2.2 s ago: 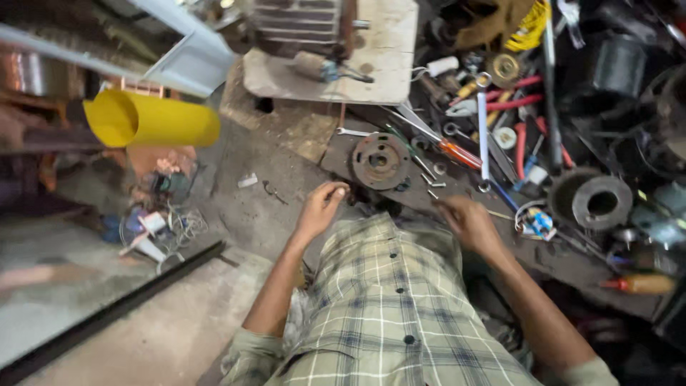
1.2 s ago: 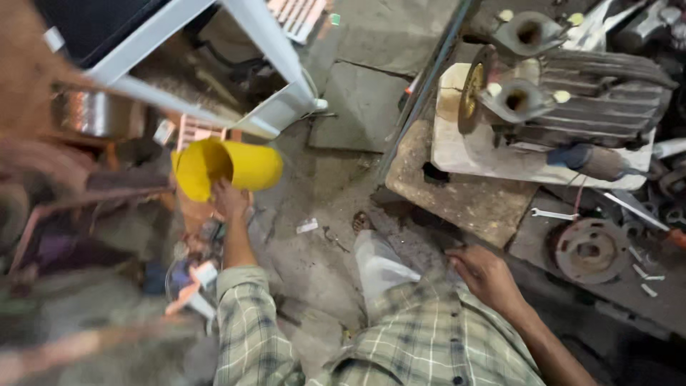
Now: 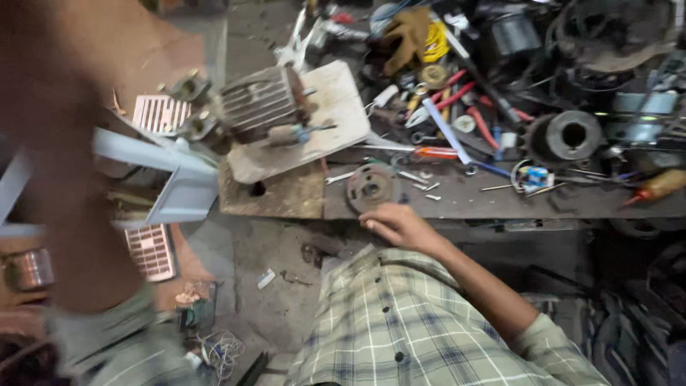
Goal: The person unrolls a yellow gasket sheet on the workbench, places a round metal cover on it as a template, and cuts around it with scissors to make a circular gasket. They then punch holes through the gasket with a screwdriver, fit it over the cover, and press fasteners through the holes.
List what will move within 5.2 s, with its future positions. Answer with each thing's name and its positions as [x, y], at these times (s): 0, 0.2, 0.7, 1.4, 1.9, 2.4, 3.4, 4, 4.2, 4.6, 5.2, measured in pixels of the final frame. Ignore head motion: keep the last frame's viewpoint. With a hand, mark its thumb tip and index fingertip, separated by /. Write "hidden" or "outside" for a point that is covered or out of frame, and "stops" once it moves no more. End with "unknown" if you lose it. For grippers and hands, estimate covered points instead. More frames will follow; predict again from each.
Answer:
large yellow gasket sheet: [192, 129] [263, 41] [386, 71] [416, 89] [393, 107] [413, 112] [419, 110] [411, 96] [398, 96] [406, 101] [428, 100]
round metal cover: [373, 188] [373, 188] [373, 188] [373, 188] [373, 188] [382, 194] [371, 201] [420, 182] [432, 181] [395, 204] [501, 79]
left hand: [54, 44]/[23, 15] [341, 100]/[353, 82] [385, 173]/[384, 150] [249, 138]/[237, 134] [342, 152]/[339, 142] [345, 139]/[342, 128] [353, 145]/[351, 134] [355, 128]/[350, 117] [349, 139]/[329, 118] [369, 178]/[336, 151] [370, 195]/[357, 177]
right hand: [369, 226]/[363, 219] [441, 164]/[442, 148] [414, 135]/[414, 99] [592, 80]/[560, 78] [381, 237]/[372, 214] [398, 198]/[398, 190] [375, 227]/[355, 192] [447, 162]/[430, 159] [455, 158]/[436, 160] [402, 173]/[391, 179] [541, 60]/[527, 79]

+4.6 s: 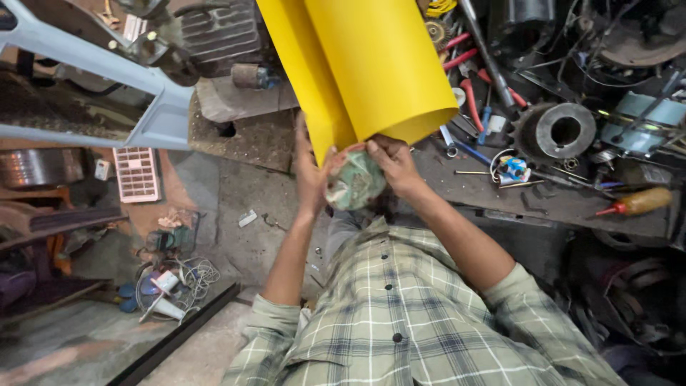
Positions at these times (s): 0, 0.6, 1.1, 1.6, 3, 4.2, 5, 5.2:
large yellow gasket sheet: [359, 70] [401, 71] [362, 77] [368, 84] [345, 96] [353, 95] [294, 74] [299, 62]
round metal cover: [356, 178] [484, 59] [347, 147] [342, 155] [337, 176] [349, 182] [273, 154] [283, 149]
long steel rod: [488, 56] [488, 56] [488, 56] [488, 56] [488, 56] [488, 56] [488, 56] [473, 43]
left hand: [332, 147]/[297, 112] [334, 164]/[324, 143] [318, 160]/[319, 140] [345, 164]/[315, 138] [338, 170]/[331, 161] [337, 168]/[336, 158] [264, 163]/[257, 149] [272, 160]/[262, 132]
right hand: [370, 146]/[360, 150] [538, 42]/[520, 63] [370, 124]/[374, 115] [369, 130]/[370, 123] [341, 192]/[336, 160] [367, 148]/[364, 116] [534, 63]/[571, 55] [471, 96]/[494, 76]

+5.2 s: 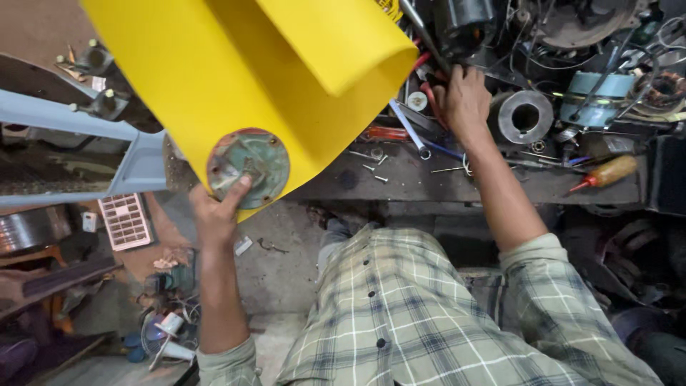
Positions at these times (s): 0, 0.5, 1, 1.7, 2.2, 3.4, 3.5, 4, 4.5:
large yellow gasket sheet: [257, 80] [294, 85] [305, 82] [309, 84] [351, 62] [347, 93] [346, 98] [356, 91] [361, 93]
round metal cover: [248, 168] [272, 171] [292, 163] [290, 177] [300, 181] [301, 200] [302, 198] [305, 195] [307, 197]
long steel rod: [427, 38] [456, 37] [441, 96] [430, 143] [453, 29] [448, 39] stops
left hand: [246, 181]/[231, 155] [270, 178]/[260, 154] [294, 170]/[287, 153] [290, 183]/[287, 172] [296, 187]/[290, 176] [294, 204]/[287, 193] [295, 203]/[290, 193] [298, 201]/[295, 190] [300, 203]/[298, 191]
right hand: [435, 88]/[453, 66] [466, 64]/[477, 60] [434, 161]/[441, 109] [447, 179]/[443, 140] [450, 66]/[467, 25] [514, 95]/[520, 94] [495, 92]/[504, 77] [580, 74]/[582, 65] unknown

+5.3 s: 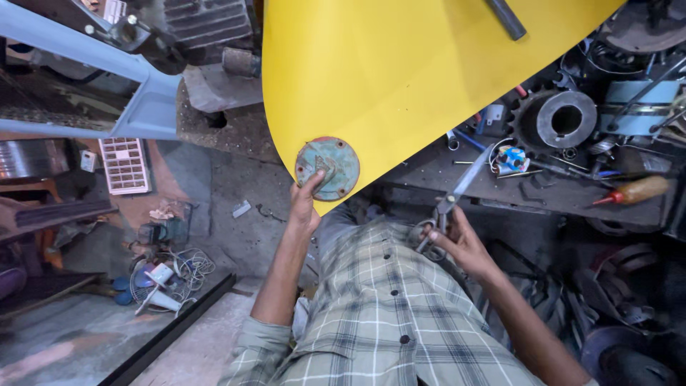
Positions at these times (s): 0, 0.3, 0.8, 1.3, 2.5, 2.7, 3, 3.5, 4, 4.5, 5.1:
large yellow gasket sheet: [397, 70] [396, 66] [386, 80] [381, 84] [395, 78] [396, 77] [399, 75] [400, 73] [414, 70] [425, 62] [432, 61]
large metal scissors: [448, 204] [412, 232] [421, 223] [394, 197] [390, 194] [391, 193] [395, 190] [391, 184] [386, 177] [381, 166] [375, 154]
left hand: [322, 175]/[320, 162] [325, 177]/[323, 163] [326, 175]/[323, 158] [329, 171]/[326, 154] [330, 170]/[328, 156] [330, 171]/[327, 156] [330, 171]/[328, 156] [331, 172]/[329, 158] [331, 174]/[330, 159] stops
right hand: [434, 229]/[439, 202] [423, 229]/[421, 202] [421, 263]/[427, 230] [398, 230]/[398, 207] [396, 228]/[391, 206] [396, 225]/[395, 205] [400, 223]/[399, 203] [392, 218]/[392, 208] [386, 207]/[390, 204] [380, 195]/[384, 192] [372, 183]/[373, 182]

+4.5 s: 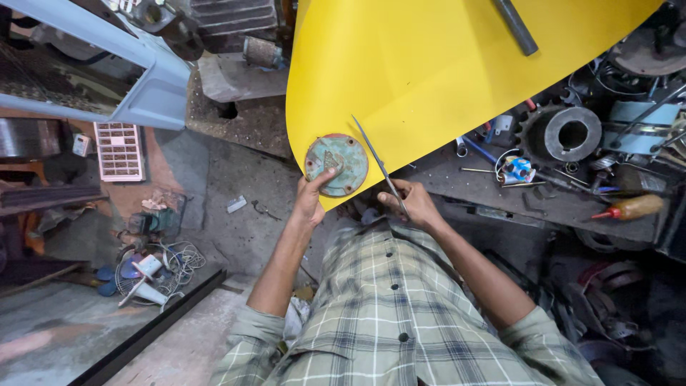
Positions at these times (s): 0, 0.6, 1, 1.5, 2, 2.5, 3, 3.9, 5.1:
large yellow gasket sheet: [434, 70] [441, 69] [443, 66] [442, 64] [442, 60] [442, 62] [445, 61] [438, 65] [433, 32]
round metal cover: [337, 165] [338, 166] [338, 166] [338, 168] [340, 168] [342, 171] [344, 173] [341, 174] [335, 183]
large metal scissors: [383, 168] [377, 156] [371, 144] [366, 134] [361, 123] [358, 119] [360, 119] [445, 173] [425, 110]
left hand: [334, 173]/[333, 159] [335, 172]/[336, 160] [334, 173]/[334, 160] [334, 174]/[336, 162] [335, 174]/[338, 163] [336, 177]/[339, 165] [339, 180]/[342, 168] [337, 183]/[337, 169] [328, 193]/[319, 180]
right hand: [379, 197]/[383, 195] [373, 185]/[373, 184] [370, 170]/[373, 177] [366, 158]/[368, 161] [361, 146]/[362, 150] [357, 139]/[358, 144] [357, 146]/[358, 147] [420, 215]/[426, 192] [459, 124]/[434, 108]

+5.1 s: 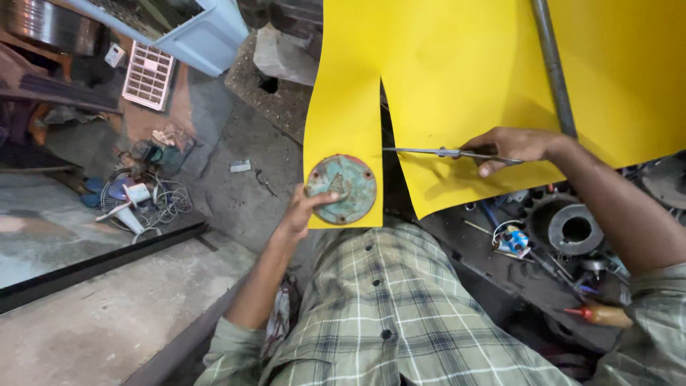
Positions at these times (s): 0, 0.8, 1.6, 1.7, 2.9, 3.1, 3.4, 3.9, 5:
large yellow gasket sheet: [488, 91] [481, 92] [485, 83] [485, 83] [530, 92] stops
round metal cover: [342, 189] [344, 191] [355, 195] [353, 196] [361, 171] [367, 168] [367, 168] [367, 168] [357, 186]
large metal scissors: [450, 153] [411, 154] [387, 151] [383, 150] [401, 144] [399, 139] [389, 148] [392, 156] [464, 106]
left hand: [333, 195]/[328, 179] [335, 197]/[339, 184] [346, 201]/[350, 185] [344, 201]/[348, 185] [360, 183]/[341, 147] [355, 162]/[344, 144] [387, 295]/[382, 286] [335, 121]/[331, 126] [360, 176]/[348, 161]
right hand: [477, 179]/[459, 154] [443, 181]/[424, 166] [414, 177]/[400, 158] [411, 176]/[399, 160] [411, 168]/[418, 139] [409, 166]/[415, 134] [409, 164]/[409, 140] [416, 172]/[412, 146] [466, 155]/[469, 121]

